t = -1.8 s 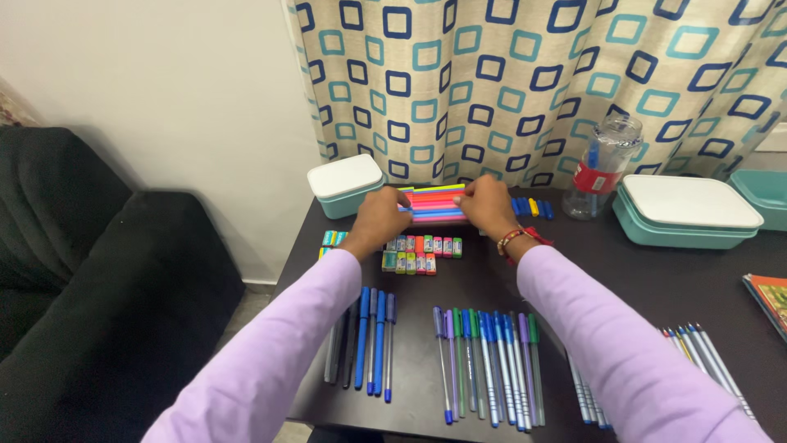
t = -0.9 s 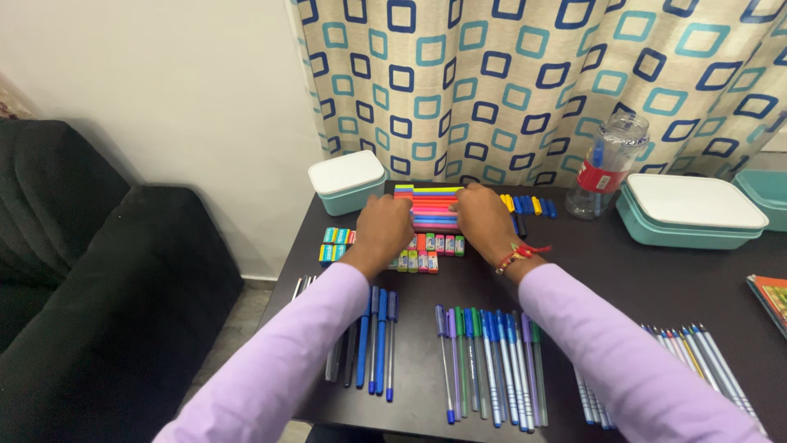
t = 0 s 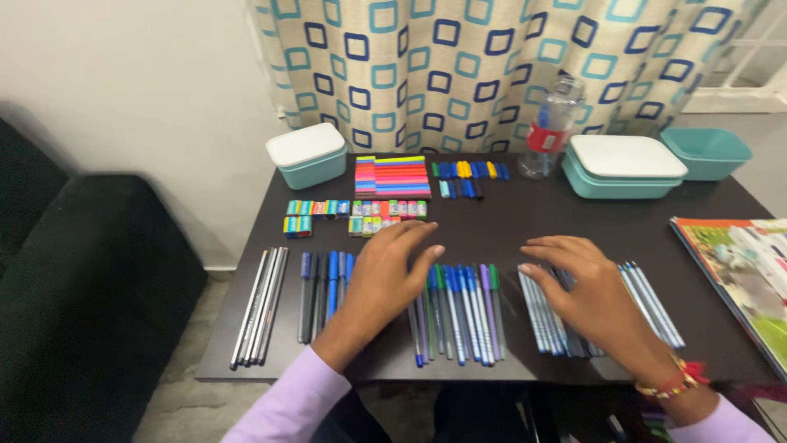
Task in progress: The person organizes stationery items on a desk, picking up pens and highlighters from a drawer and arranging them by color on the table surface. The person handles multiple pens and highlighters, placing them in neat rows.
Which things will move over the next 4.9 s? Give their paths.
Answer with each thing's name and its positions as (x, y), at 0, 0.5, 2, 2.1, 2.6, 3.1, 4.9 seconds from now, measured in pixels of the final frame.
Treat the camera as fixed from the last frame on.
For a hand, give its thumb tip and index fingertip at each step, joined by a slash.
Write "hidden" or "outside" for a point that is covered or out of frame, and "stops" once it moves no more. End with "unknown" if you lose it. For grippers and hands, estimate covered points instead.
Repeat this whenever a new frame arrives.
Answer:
yellow pen: hidden hidden hidden hidden hidden outside (399, 297)
left hand: (439, 250)/(433, 226) (617, 340)/(616, 296) outside outside outside outside (410, 312)/(397, 311)
right hand: (527, 273)/(528, 252) (726, 383)/(729, 358) outside outside outside outside outside

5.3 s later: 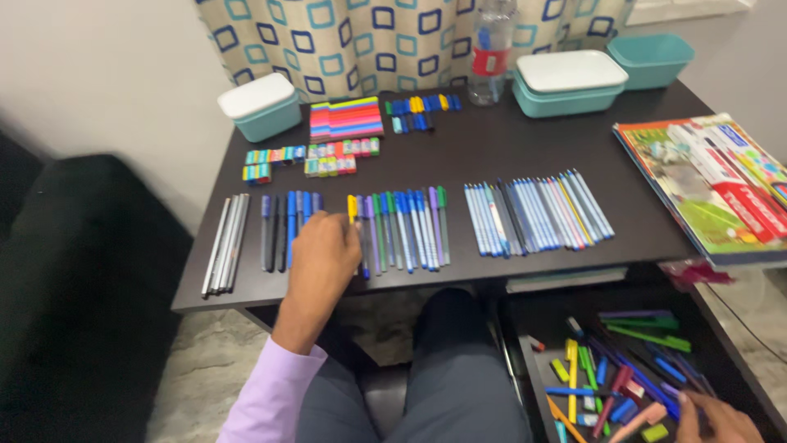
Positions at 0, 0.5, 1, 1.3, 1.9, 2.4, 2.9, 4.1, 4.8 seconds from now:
light green pen: (649, 337) (649, 337) (649, 337) (649, 337) (661, 341) (662, 340) (712, 327) (460, 141) (476, 133)
left hand: (356, 225)/(347, 230) (498, 255)/(495, 239) (617, 326)/(616, 316) (649, 340)/(643, 333) (650, 353)/(665, 338) (659, 344)/(665, 343) (719, 336)/(714, 324) (460, 138)/(455, 136) (523, 124)/(518, 122)
right hand: (681, 390)/(688, 392) (703, 403)/(708, 399) (721, 403)/(724, 398) (731, 401)/(736, 398) (747, 401)/(751, 396) (738, 400)/(743, 398) (727, 403)/(732, 402) unknown

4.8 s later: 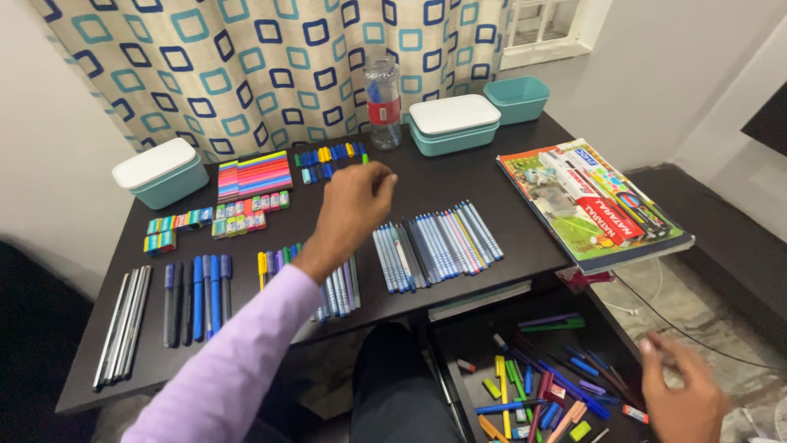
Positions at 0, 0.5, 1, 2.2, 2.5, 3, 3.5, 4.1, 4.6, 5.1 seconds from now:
dark green pen: (553, 326) (553, 326) (553, 326) (553, 326) (561, 328) (572, 337) (522, 352) (463, 297) (390, 262) (356, 216)
left hand: (393, 178)/(390, 175) (453, 277)/(455, 263) (504, 363)/(507, 352) (541, 357)/(554, 323) (542, 349)/(553, 324) (552, 356)/(561, 330) (516, 365)/(514, 354) (456, 325)/(451, 311) (391, 279)/(387, 260) (357, 230)/(350, 223)
right hand: (645, 349)/(653, 345) (605, 276)/(608, 257) (607, 273)/(607, 257) (645, 300)/(652, 281) (637, 319)/(640, 306) (629, 328)/(642, 312) (600, 335)/(617, 318) (588, 339)/(607, 320) (598, 304)/(625, 281) (542, 292)/(559, 256)

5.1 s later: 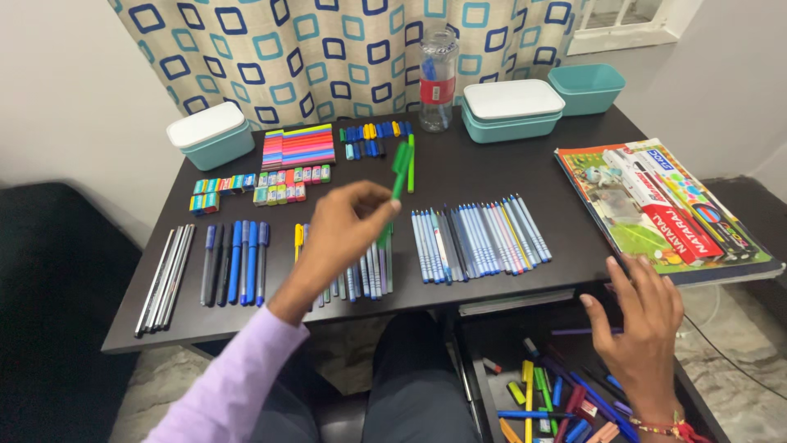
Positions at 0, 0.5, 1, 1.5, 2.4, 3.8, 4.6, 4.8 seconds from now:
light green pen: (411, 164) (411, 164) (411, 164) (411, 164) (419, 164) (426, 165) (437, 171) (436, 172)
dark green pen: (395, 193) (386, 171) (396, 167) (404, 169) (411, 171) (420, 171) (430, 175) (431, 176)
left hand: (396, 208)/(389, 200) (389, 175)/(379, 172) (403, 165)/(386, 159) (424, 163)/(397, 156) (426, 164)/(405, 163) (421, 165)/(428, 153) (431, 166)/(438, 158) (432, 162)/(439, 148)
right hand: (587, 296)/(613, 260) (611, 281)/(624, 264) (609, 281)/(622, 263) stops

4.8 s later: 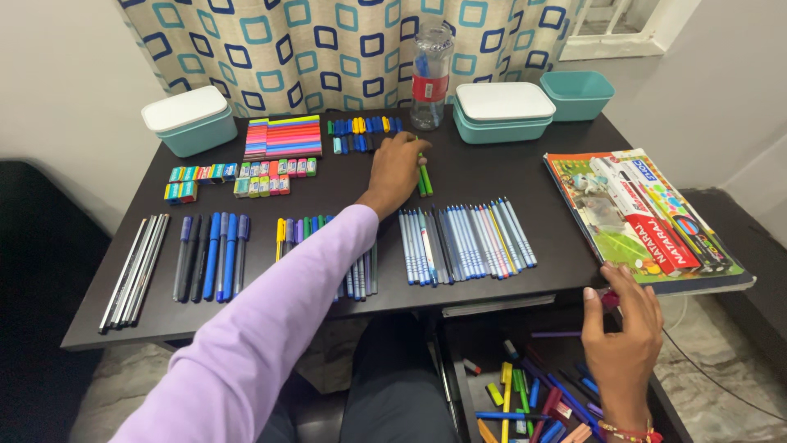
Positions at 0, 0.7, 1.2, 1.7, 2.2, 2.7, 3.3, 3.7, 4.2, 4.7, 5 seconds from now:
maroon pen: (546, 413) (546, 413) (546, 413) (546, 413) (562, 395) (548, 359) (558, 380) (535, 312) (426, 188) (403, 169) (409, 169)
left hand: (421, 159)/(428, 146) (524, 265)/(537, 237) (557, 367)/(564, 352) (539, 370)/(544, 358) (553, 384)/(548, 360) (544, 367)/(541, 357) (556, 380)/(557, 361) (531, 312)/(531, 292) (426, 183)/(420, 172) (402, 163)/(390, 157) (409, 161)/(399, 161)
right hand: (590, 292)/(603, 270) (636, 339)/(646, 326) (600, 361)/(608, 350) (555, 386)/(569, 384) (565, 372)/(565, 362) (600, 359)/(592, 344) (624, 331)/(662, 310) (568, 289)/(589, 261) (581, 283)/(587, 265) stops

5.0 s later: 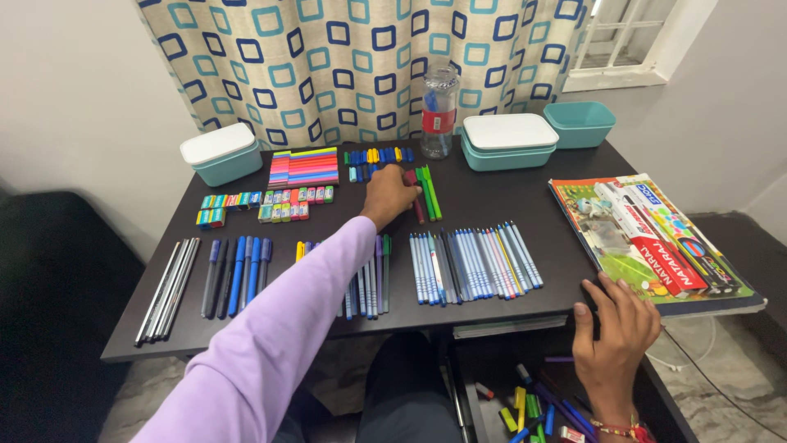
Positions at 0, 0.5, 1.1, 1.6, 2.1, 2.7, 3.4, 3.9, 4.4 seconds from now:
yellow pen: (520, 413) (520, 413) (520, 413) (520, 413) (520, 413) (537, 427) (540, 400) (565, 414) (562, 391)
left hand: (417, 189)/(407, 189) (435, 202)/(430, 193) (522, 339)/(529, 315) (536, 381)/(544, 363) (532, 393)/(535, 381) (531, 412)/(525, 387) (543, 393)/(540, 368) (575, 402)/(572, 386) (565, 386)/(562, 356)
right hand: (577, 303)/(586, 283) (578, 302)/(586, 284) (582, 362)/(627, 328) (583, 387)/(589, 374) (573, 392)/(572, 383) (569, 391)/(567, 382) (569, 394)/(568, 384) (572, 398)/(576, 384) (625, 367)/(648, 347)

